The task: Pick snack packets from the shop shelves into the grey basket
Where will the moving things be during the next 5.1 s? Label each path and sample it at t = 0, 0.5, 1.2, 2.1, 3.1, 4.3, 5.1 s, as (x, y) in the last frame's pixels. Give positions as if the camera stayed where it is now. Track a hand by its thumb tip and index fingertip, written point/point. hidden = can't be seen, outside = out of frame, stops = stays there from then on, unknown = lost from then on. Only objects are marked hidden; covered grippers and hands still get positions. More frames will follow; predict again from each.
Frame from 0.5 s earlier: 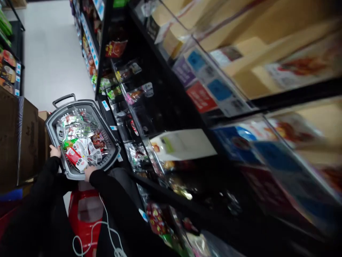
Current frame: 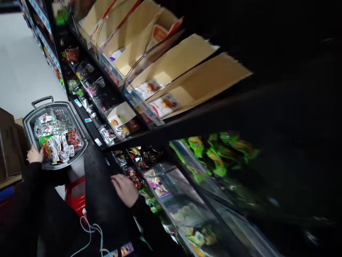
grey shopping basket: (56, 134) (54, 149) stops
black and gold snack packet: hidden hidden (106, 199) (101, 210) (93, 212) (70, 154) (70, 154)
left hand: (43, 149)/(33, 146) (62, 212)/(62, 201) (100, 226)/(101, 189) (104, 225)/(106, 201) (97, 221)/(97, 201) (58, 164)/(57, 156) (73, 175)/(73, 163)

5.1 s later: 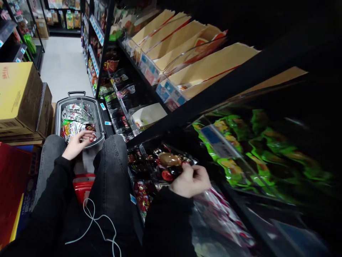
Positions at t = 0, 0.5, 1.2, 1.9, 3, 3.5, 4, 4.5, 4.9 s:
black and gold snack packet: (171, 163) (128, 160) (113, 165) (121, 161) (91, 131) stops
black and gold snack packet: hidden hidden hidden hidden hidden hidden (164, 174) (130, 157) (115, 154)
left hand: (93, 140)/(94, 134) (131, 174)/(131, 166) (109, 156)/(120, 151) (96, 146)/(97, 137) (85, 151)/(81, 144) (87, 151)/(82, 144) (87, 151)/(82, 144) (99, 142)/(100, 149) (107, 147)/(109, 149)
right hand: (182, 161)/(184, 167) (140, 149)/(143, 160) (132, 168)/(126, 163) (123, 171)/(126, 164) (132, 146)/(130, 152) (159, 147)/(162, 145) (174, 184)/(171, 184) (140, 162)/(138, 163) unknown

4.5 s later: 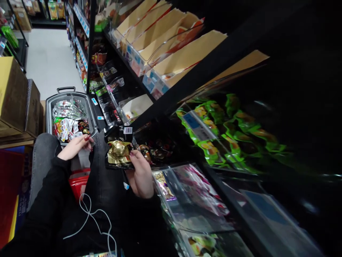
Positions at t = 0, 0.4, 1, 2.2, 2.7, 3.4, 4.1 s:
black and gold snack packet: (120, 149) (105, 148) (105, 153) (82, 128) stops
black and gold snack packet: hidden hidden hidden hidden hidden (148, 146) (103, 151)
left hand: (90, 138)/(92, 144) (97, 141)/(100, 144) (99, 150)/(102, 144) (62, 132)/(61, 132) (69, 134)/(68, 132) (69, 133)/(69, 132) (96, 139)/(103, 138)

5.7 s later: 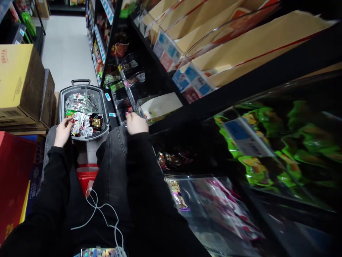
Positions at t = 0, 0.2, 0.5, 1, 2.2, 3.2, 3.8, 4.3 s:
black and gold snack packet: hidden hidden (166, 159) (166, 155) (129, 150) (111, 160) (96, 123) (96, 123)
right hand: (127, 116)/(127, 123) (145, 147)/(144, 155) (172, 165)/(166, 156) (173, 159)/(171, 157) (134, 133)/(127, 136) (117, 163)/(113, 158) (146, 145)/(144, 147) (161, 147)/(167, 144)

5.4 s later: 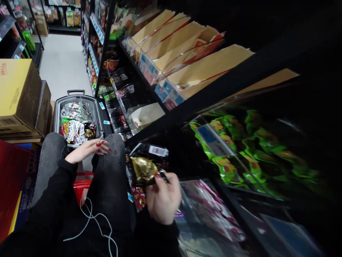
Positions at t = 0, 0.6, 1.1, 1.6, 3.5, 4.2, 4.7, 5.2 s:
black and gold snack packet: (146, 166) (119, 154) (115, 155) (104, 137) (92, 132) stops
olive and black snack packet: hidden hidden hidden hidden hidden hidden (132, 159) (149, 180)
left hand: (103, 143)/(110, 145) (112, 147)/(118, 145) (108, 142)/(117, 140) (73, 128)/(74, 124) (78, 139)/(77, 135) (79, 140)/(78, 136) (81, 140)/(80, 136) (101, 148)/(101, 158)
right hand: (158, 175)/(160, 180) (128, 159)/(131, 162) (124, 163)/(125, 163) (110, 139)/(112, 142) unknown

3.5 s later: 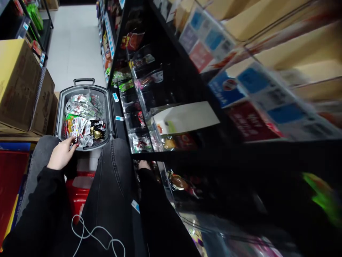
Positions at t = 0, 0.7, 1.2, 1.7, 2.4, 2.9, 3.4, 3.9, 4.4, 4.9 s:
olive and black snack packet: hidden hidden (144, 168) (166, 218) (94, 164) (96, 164) (98, 165) (91, 169) (66, 176) (67, 172)
left hand: (76, 144)/(77, 138) (77, 146)/(77, 139) (80, 145)/(80, 139) (99, 168)/(100, 176) (90, 156)/(96, 144) (85, 148)/(94, 141) (75, 142)/(98, 142) (75, 143)/(90, 142) (76, 203)/(86, 188) (58, 152)/(84, 148)

